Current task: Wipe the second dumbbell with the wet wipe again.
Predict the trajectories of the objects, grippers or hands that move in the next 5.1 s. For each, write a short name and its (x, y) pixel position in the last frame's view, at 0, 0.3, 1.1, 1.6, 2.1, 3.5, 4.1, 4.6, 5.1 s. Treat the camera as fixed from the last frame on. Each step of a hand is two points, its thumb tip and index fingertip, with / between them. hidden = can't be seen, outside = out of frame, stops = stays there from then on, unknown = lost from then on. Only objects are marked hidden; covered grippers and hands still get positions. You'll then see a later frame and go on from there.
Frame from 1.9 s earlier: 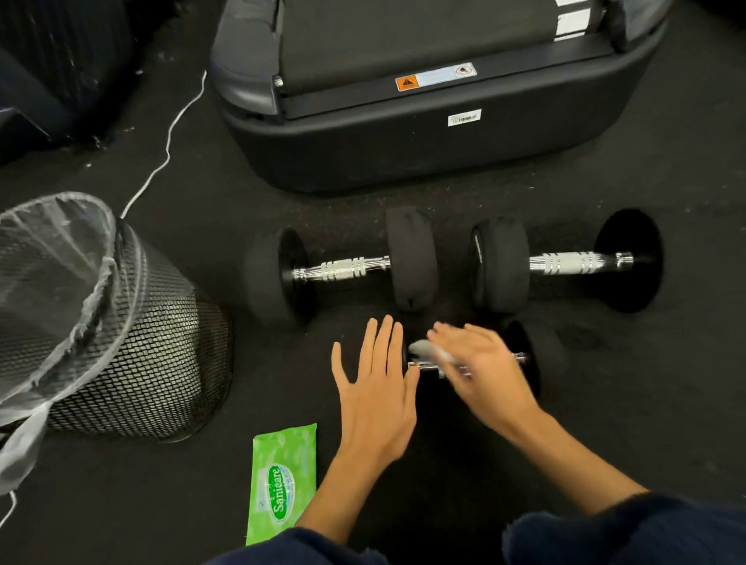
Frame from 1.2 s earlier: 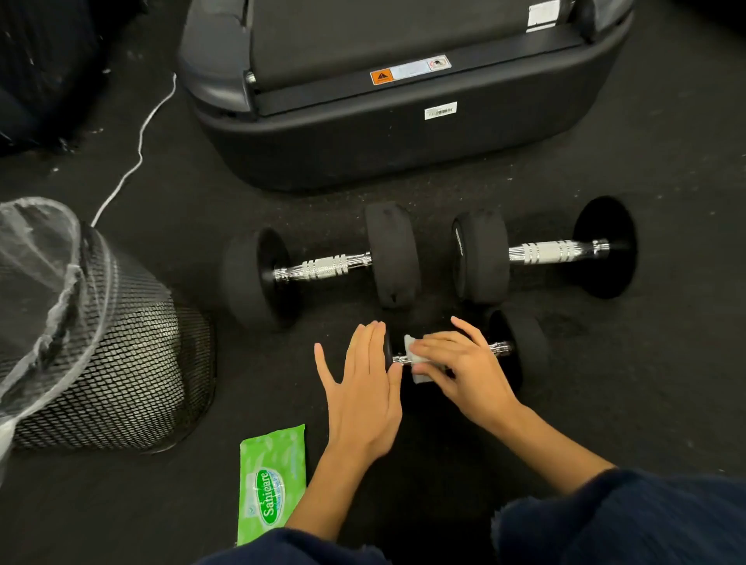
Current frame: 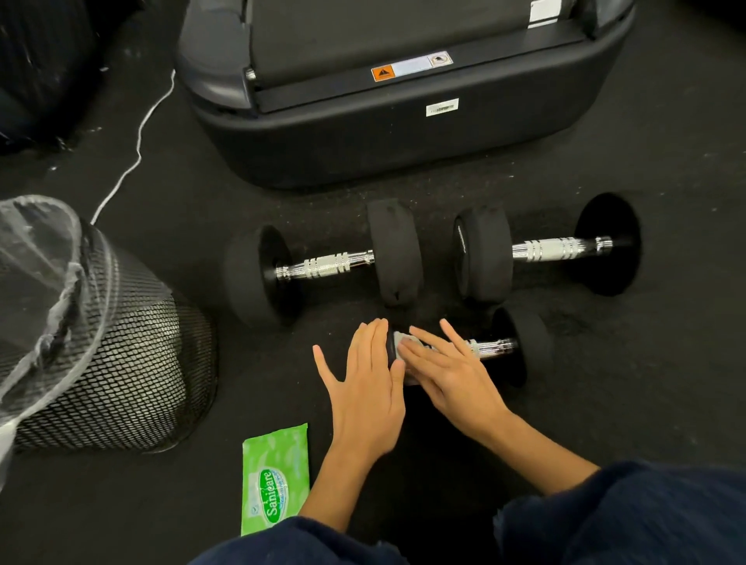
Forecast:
white wet wipe: (407, 350) (414, 355) (410, 365) (420, 360) (412, 379) (413, 381) (403, 365) (453, 395) (488, 359)
left hand: (394, 357)/(383, 320) (394, 355)/(382, 318) (394, 357)/(383, 321) (396, 360)/(382, 324) (394, 359)/(383, 324) (395, 362)/(382, 322) (396, 361)/(383, 323) (402, 351)/(386, 313) (488, 355)/(494, 338)
right hand: (413, 373)/(401, 346) (423, 368)/(406, 351) (424, 386)/(401, 349) (433, 376)/(414, 340) (429, 398)/(403, 355) (425, 395)/(405, 356) (414, 381)/(398, 349) (451, 403)/(441, 380) (497, 349)/(504, 339)

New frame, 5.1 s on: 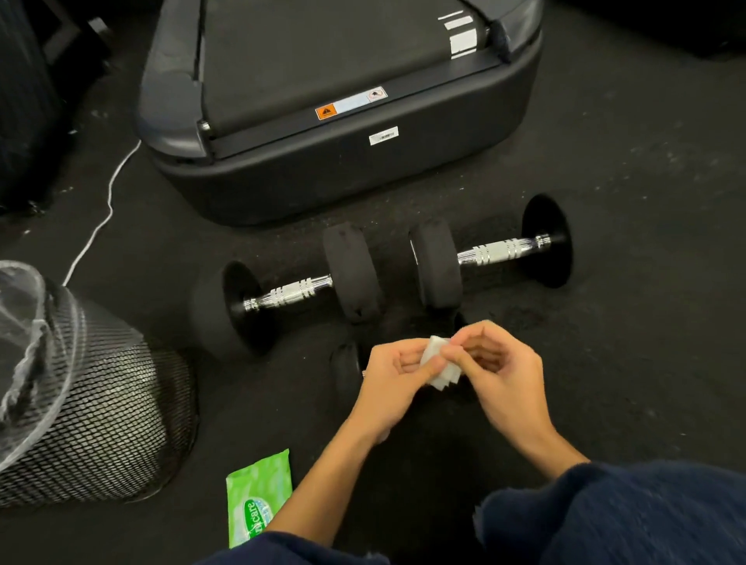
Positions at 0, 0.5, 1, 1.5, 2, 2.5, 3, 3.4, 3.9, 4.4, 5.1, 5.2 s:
white wet wipe: (441, 361) (457, 352) (460, 368) (455, 354) (438, 359) (441, 354) (465, 366) (460, 359) (455, 355) (457, 338) (453, 352) (462, 364)
left hand: (441, 357)/(447, 341) (447, 367)/(454, 339) (440, 383)/(458, 352) (433, 376)/(448, 340) (413, 386)/(432, 348) (422, 372)/(435, 345) (450, 374)/(463, 355) (440, 364)/(457, 341) (439, 371)/(456, 345) (441, 351)/(456, 336) (434, 367)/(449, 340) (447, 378)/(462, 355)
right hand: (446, 350)/(451, 340) (469, 349)/(494, 300) (469, 343)/(491, 298) (469, 345)/(489, 300) (470, 341)/(490, 296) (472, 347)/(490, 300) (471, 345)/(487, 298) (471, 342)/(486, 296) (471, 346)/(487, 298) stops

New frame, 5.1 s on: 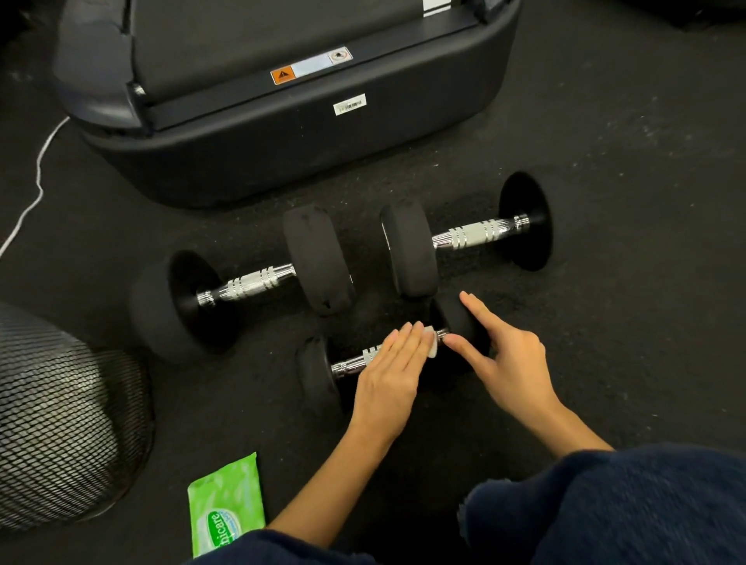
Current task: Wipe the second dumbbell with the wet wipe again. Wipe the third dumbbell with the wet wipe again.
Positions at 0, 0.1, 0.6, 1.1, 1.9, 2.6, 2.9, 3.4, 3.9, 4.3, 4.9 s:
white wet wipe: (429, 343) (438, 355) (432, 353) (412, 351) (463, 286) (458, 289) (468, 285) (432, 237) (437, 241) (441, 235) (434, 238)
left hand: (409, 359)/(425, 330) (423, 371)/(439, 345) (408, 367)/(431, 336) (406, 355)/(415, 338) (458, 274)/(458, 275) (447, 288)/(436, 271) (467, 270)/(450, 248) (457, 260)/(409, 184) (447, 274)/(409, 186) stops
right hand: (448, 338)/(466, 287) (449, 341)/(465, 289) (450, 340)/(466, 288) (449, 339)/(464, 289) (481, 293)/(482, 276) (484, 255)/(483, 245) (462, 279)/(457, 255) (436, 244)/(424, 226) (457, 254)/(435, 236) (456, 245)/(442, 227) (438, 236)/(426, 238)

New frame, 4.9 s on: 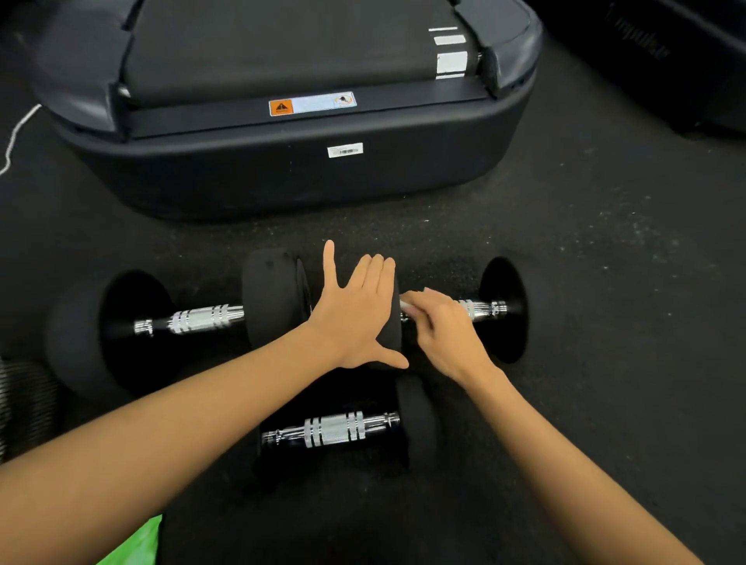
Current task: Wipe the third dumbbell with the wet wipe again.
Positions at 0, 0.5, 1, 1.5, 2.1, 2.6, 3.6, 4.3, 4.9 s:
white wet wipe: (406, 306) (413, 315) (406, 317) (410, 316) (405, 305) (403, 306) (402, 311) (447, 323) (480, 280)
left hand: (412, 355)/(388, 251) (412, 355)/(386, 250) (412, 351)/(386, 248) (412, 351)/(390, 251) (410, 346)/(391, 261) (411, 344)/(390, 261) (412, 347)/(385, 265) (463, 339)/(469, 265) (477, 280)/(474, 277)
right hand: (411, 306)/(398, 305) (433, 330)/(415, 308) (420, 331)/(399, 306) (426, 330)/(408, 308) (411, 293)/(402, 300) (416, 329)/(402, 301) (414, 325)/(400, 305) (466, 318)/(456, 310) (518, 300)/(562, 268)

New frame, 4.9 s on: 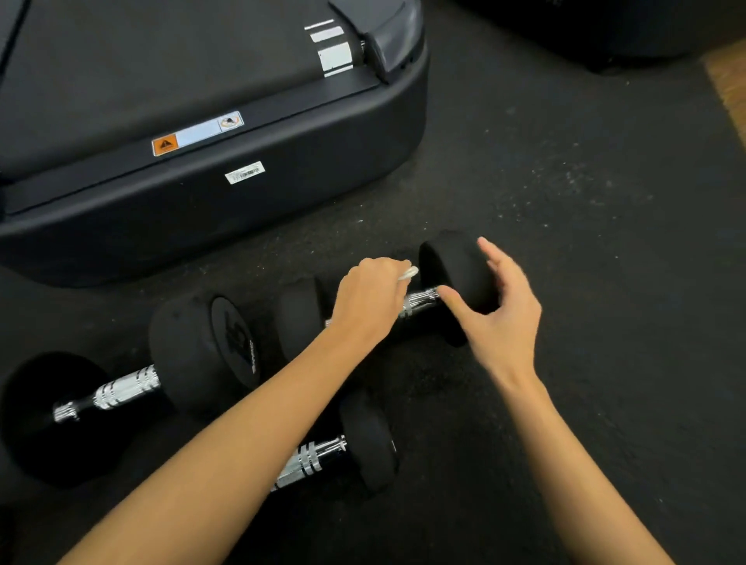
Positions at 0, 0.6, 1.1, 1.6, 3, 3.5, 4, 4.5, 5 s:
white wet wipe: (408, 274) (433, 292) (435, 292) (427, 294) (428, 294) (423, 298) (426, 295) (428, 292) (432, 299)
left hand: (403, 275)/(402, 272) (411, 311)/(422, 265) (410, 311)/(425, 264) (410, 318)/(413, 300) (439, 304)/(427, 267) (420, 294)/(419, 270) (424, 284)/(422, 274) (426, 272)/(423, 277) (427, 291)/(434, 271)

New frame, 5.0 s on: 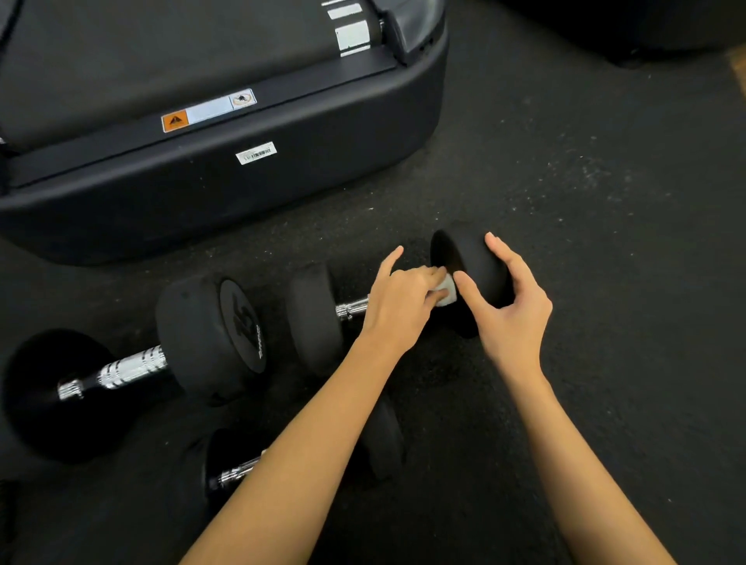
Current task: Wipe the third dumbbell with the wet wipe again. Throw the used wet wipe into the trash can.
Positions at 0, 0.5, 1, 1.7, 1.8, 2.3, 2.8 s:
white wet wipe: (444, 290) (448, 290) (433, 297) (448, 290) (440, 295) (362, 335) (10, 432)
left hand: (440, 281)/(447, 261) (427, 297)/(439, 270) (410, 309)/(422, 287) (423, 300)/(437, 260) (411, 307)/(426, 273) (365, 321)/(357, 328) outside
right hand: (461, 274)/(491, 236) (460, 274)/(491, 235) (460, 273)/(490, 236) (460, 274)/(491, 235) (459, 277)/(490, 238) (463, 261)/(482, 235) (5, 444)/(37, 416)

